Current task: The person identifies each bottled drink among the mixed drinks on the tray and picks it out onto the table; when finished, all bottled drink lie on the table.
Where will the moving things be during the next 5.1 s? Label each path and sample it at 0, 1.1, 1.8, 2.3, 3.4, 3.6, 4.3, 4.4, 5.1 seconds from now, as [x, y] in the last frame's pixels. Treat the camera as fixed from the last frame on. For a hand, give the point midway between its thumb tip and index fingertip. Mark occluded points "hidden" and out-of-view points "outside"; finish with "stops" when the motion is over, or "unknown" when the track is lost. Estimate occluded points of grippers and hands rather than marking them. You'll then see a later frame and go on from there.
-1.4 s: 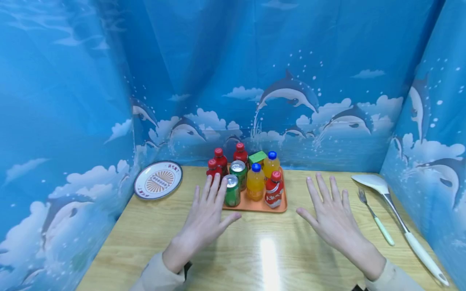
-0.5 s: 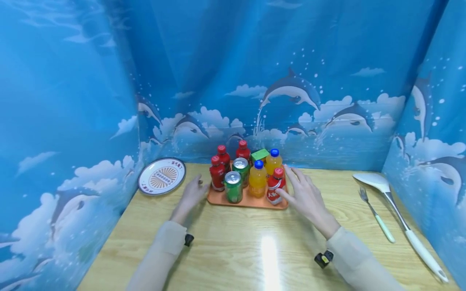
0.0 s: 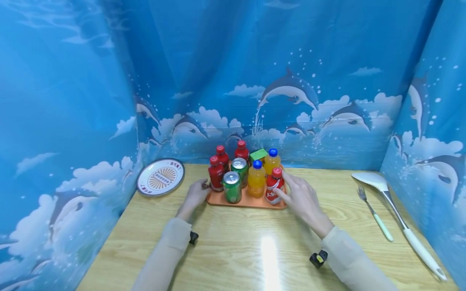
red drink bottle: [275, 187] [274, 186] [277, 180] [282, 175] [300, 163] stops
right hand: [277, 180] [275, 181] [280, 174] [286, 169] [304, 156] stops

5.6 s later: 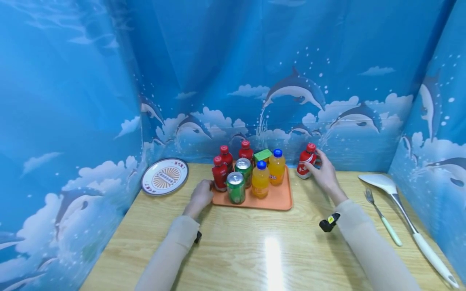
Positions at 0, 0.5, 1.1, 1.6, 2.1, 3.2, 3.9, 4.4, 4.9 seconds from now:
orange soda bottle with blue cap: [260, 180] [260, 180] [260, 180] [260, 180] [261, 179] [261, 176] [266, 174] [268, 174] [272, 173]
right hand: [312, 154] [308, 152] [273, 164] [261, 172] [261, 172] [262, 168] [268, 165] [270, 164] [277, 163]

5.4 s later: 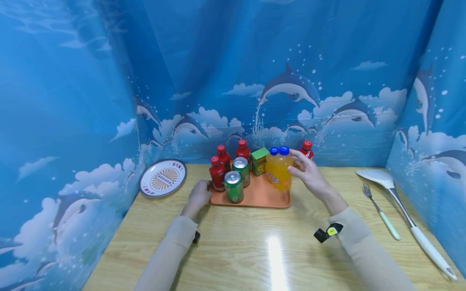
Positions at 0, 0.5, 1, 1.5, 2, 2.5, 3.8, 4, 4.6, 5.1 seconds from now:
orange soda bottle with blue cap: [282, 170] [301, 167] [316, 165] [323, 162] stops
right hand: [286, 157] [306, 155] [322, 153] [329, 151] [331, 150] [330, 150] [319, 146] [308, 147] [282, 153] [275, 157]

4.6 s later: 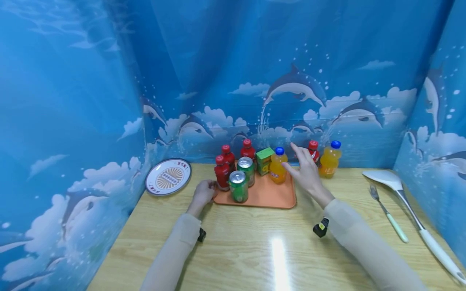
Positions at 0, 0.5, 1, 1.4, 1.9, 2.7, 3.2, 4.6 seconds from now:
orange soda bottle with blue cap: [278, 166] [278, 166] [279, 166] [277, 166] [279, 164] [279, 159] [280, 161] [334, 163]
right hand: [287, 153] [280, 157] [280, 158] [278, 158] [279, 155] [283, 149] [284, 151] [343, 151]

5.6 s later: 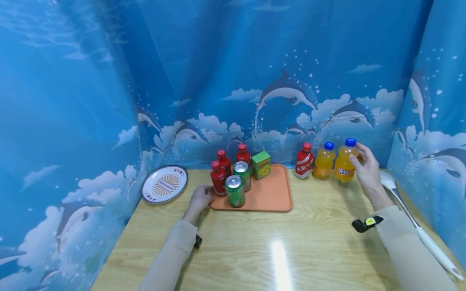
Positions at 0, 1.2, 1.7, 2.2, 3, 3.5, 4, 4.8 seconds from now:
right hand: [354, 148] [354, 150] [358, 152] [365, 150] [286, 153] [260, 151] [248, 153] [246, 155]

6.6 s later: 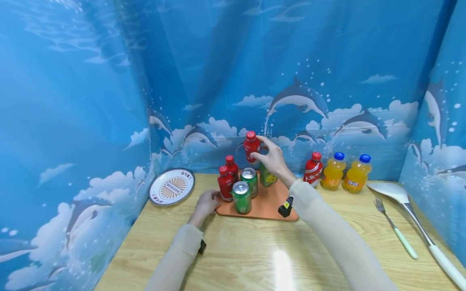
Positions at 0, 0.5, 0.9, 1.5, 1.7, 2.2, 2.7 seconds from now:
red drink bottle: [252, 148] [252, 147] [252, 149] [257, 154] [259, 156] [269, 158] [291, 157]
right hand: [253, 145] [254, 142] [255, 142] [260, 147] [263, 149] [271, 150] [295, 149]

